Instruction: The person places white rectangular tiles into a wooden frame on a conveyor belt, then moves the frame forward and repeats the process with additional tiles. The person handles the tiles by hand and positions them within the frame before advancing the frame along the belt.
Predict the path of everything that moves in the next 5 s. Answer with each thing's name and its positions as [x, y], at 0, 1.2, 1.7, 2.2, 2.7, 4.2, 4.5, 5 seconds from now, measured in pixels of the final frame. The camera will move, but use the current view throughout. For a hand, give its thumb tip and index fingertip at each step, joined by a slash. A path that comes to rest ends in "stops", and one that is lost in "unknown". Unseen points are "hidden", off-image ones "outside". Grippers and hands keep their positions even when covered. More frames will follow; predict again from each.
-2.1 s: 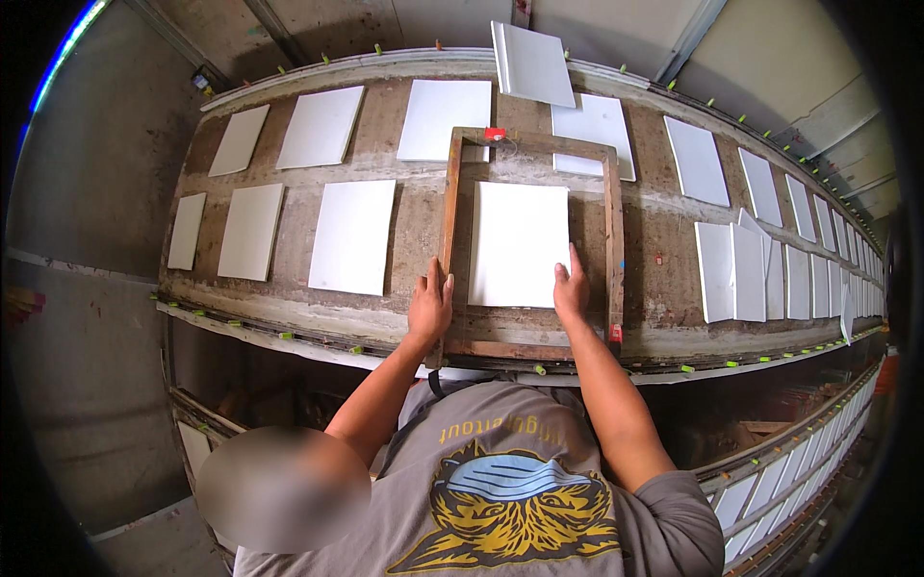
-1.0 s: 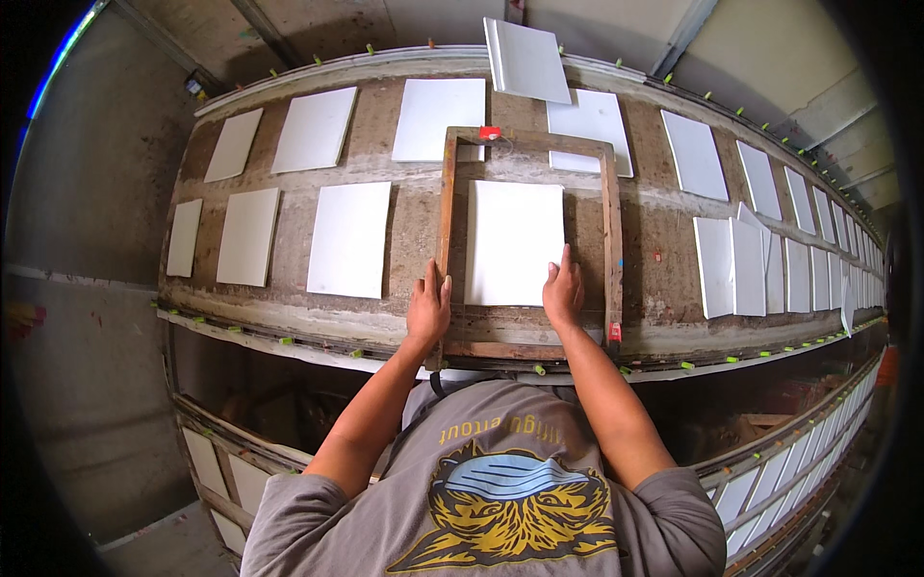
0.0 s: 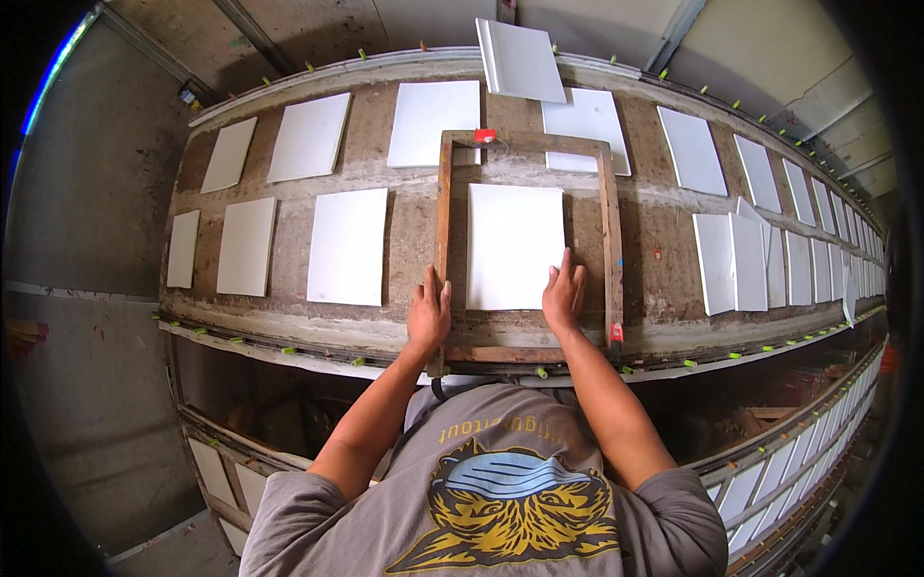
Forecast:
left hand: [448, 287]/[427, 267] [516, 266]/[508, 234] [515, 266]/[509, 235] [508, 265]/[491, 234] [507, 263]/[484, 234] [502, 260]/[479, 233] stops
right hand: [553, 269]/[569, 250] [556, 272]/[571, 251] [553, 275]/[566, 251] [518, 221]/[532, 189] [525, 214]/[541, 182] [514, 243]/[524, 204] [512, 241]/[521, 206] [511, 220]/[523, 183]

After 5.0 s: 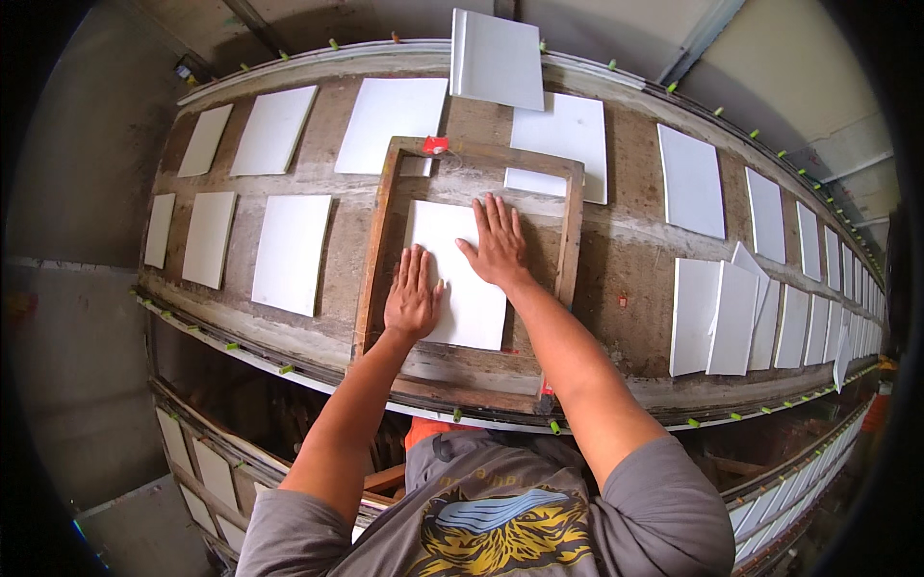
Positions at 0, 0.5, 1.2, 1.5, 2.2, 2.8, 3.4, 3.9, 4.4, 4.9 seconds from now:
wooden frame: [472, 271] [472, 271] [472, 268] [469, 268] [495, 248] [597, 283] [610, 281] [623, 287] stops
white rectangular tile: [732, 319] [732, 319] [732, 319] [732, 319] [732, 319] [732, 319] [732, 319] [732, 319] [732, 319] [764, 311]
left hand: [438, 283]/[421, 251] [439, 282]/[421, 250] [400, 284]/[373, 262] [381, 288]/[364, 295] [383, 273]/[366, 285] [503, 296]/[474, 305] [529, 309]/[501, 309] [547, 312]/[523, 318] [552, 313]/[525, 318] [546, 318]/[524, 323]
right hand: [459, 238]/[479, 198] [454, 281]/[469, 238] [546, 296]/[581, 270] [543, 317]/[578, 298] [587, 304]/[618, 277] [665, 332]/[689, 309] [671, 326]/[694, 304] [681, 332]/[703, 311] [683, 329]/[700, 313] [715, 333]/[737, 328]

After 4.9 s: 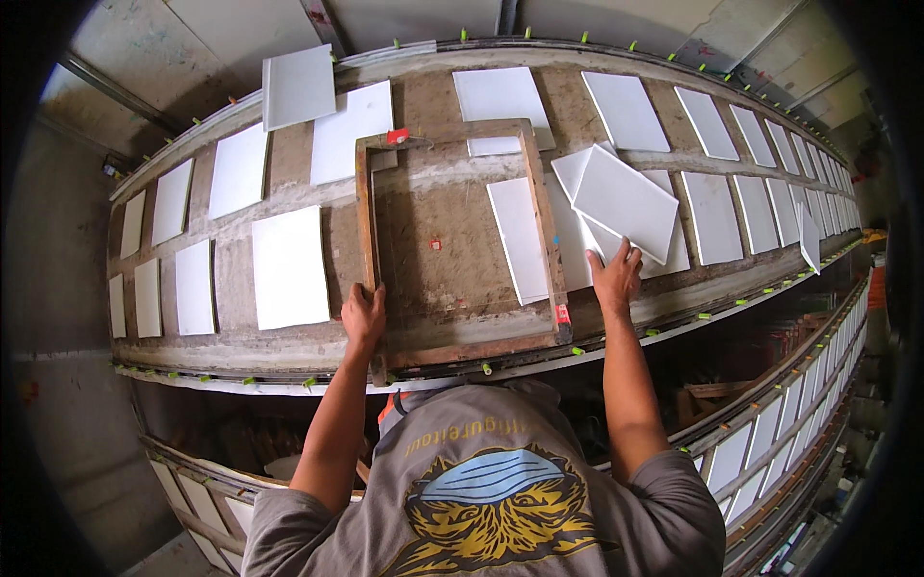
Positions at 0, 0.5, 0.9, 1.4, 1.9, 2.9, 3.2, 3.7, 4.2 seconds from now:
white rectangular tile: [537, 237] [541, 235] [563, 233] [628, 261] [572, 208] [528, 213] [527, 217] [533, 216] [535, 207]
white rectangular tile: [625, 203] [649, 193] stops
white rectangular tile: [589, 185] [625, 204] stops
left hand: [381, 286]/[366, 296] [381, 287]/[366, 298] [381, 288]/[367, 297] [384, 286]/[369, 295] [383, 283]/[369, 293] [384, 284]/[370, 289] [381, 286]/[362, 273] [387, 294]/[361, 275] [390, 291]/[369, 267]
right hand: [596, 253]/[623, 239] [586, 249]/[603, 256] [604, 242]/[613, 244] [669, 256]/[678, 252] [630, 227]/[629, 229] [568, 240]/[582, 240] [571, 244]/[580, 244] [572, 243]/[584, 243] [577, 233]/[577, 233]

